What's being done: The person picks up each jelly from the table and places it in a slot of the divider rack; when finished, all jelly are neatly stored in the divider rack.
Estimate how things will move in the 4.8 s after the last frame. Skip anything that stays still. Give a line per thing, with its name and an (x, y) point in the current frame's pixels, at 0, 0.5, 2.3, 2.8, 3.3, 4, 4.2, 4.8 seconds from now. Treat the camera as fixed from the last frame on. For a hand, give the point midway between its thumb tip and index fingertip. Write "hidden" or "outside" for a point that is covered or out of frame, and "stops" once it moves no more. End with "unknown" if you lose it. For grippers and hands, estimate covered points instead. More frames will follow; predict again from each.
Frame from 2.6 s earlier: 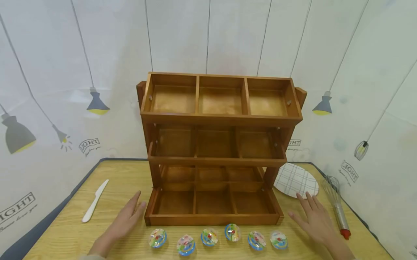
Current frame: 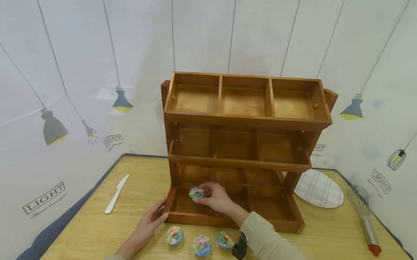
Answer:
pale green jelly cup with blue rim: (197, 193) (184, 200) stops
pink jelly cup with blue rim: (275, 248) (275, 248) (275, 248) (274, 247) (266, 234) (200, 201) (197, 204) (198, 205)
right hand: (198, 191) (185, 197) unknown

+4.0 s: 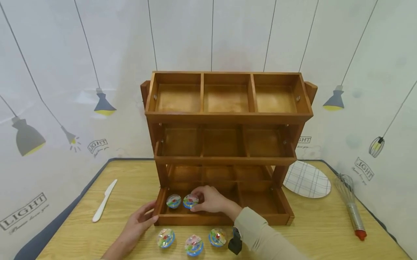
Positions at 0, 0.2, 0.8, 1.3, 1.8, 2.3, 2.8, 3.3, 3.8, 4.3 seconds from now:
yellow jelly cup with blue rim: (241, 233) (241, 233) (241, 233) (241, 233) (241, 233) (241, 233) (243, 232) (224, 196) (213, 196) (211, 194)
right hand: (192, 199) (190, 201) (191, 201) (218, 205) (246, 227) (239, 227) (239, 224) (224, 191) (213, 192) (212, 188)

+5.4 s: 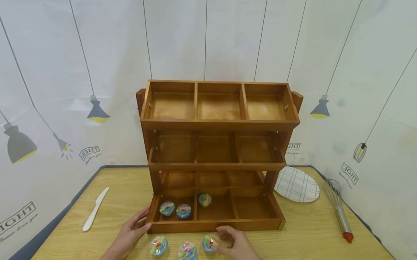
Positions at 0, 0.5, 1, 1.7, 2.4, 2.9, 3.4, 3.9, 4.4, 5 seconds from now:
yellow jelly cup with blue rim: (210, 244) (211, 243) (212, 243) (213, 208) (214, 211) stops
pink jelly cup with blue rim: (188, 251) (188, 251) (188, 251) (188, 251) (188, 251) (188, 251) (188, 251) (187, 252) (192, 245) (246, 195)
right hand: (215, 231) (211, 237) (212, 236) (212, 204) (215, 208) (215, 203) (198, 224) (189, 244) (191, 238) (241, 193)

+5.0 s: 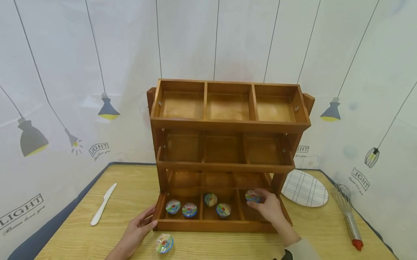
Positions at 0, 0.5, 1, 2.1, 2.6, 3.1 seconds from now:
yellow jelly cup with blue rim: (165, 243) (165, 243) (165, 243) (165, 244) (166, 245) (231, 201)
right hand: (247, 194) (246, 198) (246, 197) (167, 237) (168, 239) (225, 202)

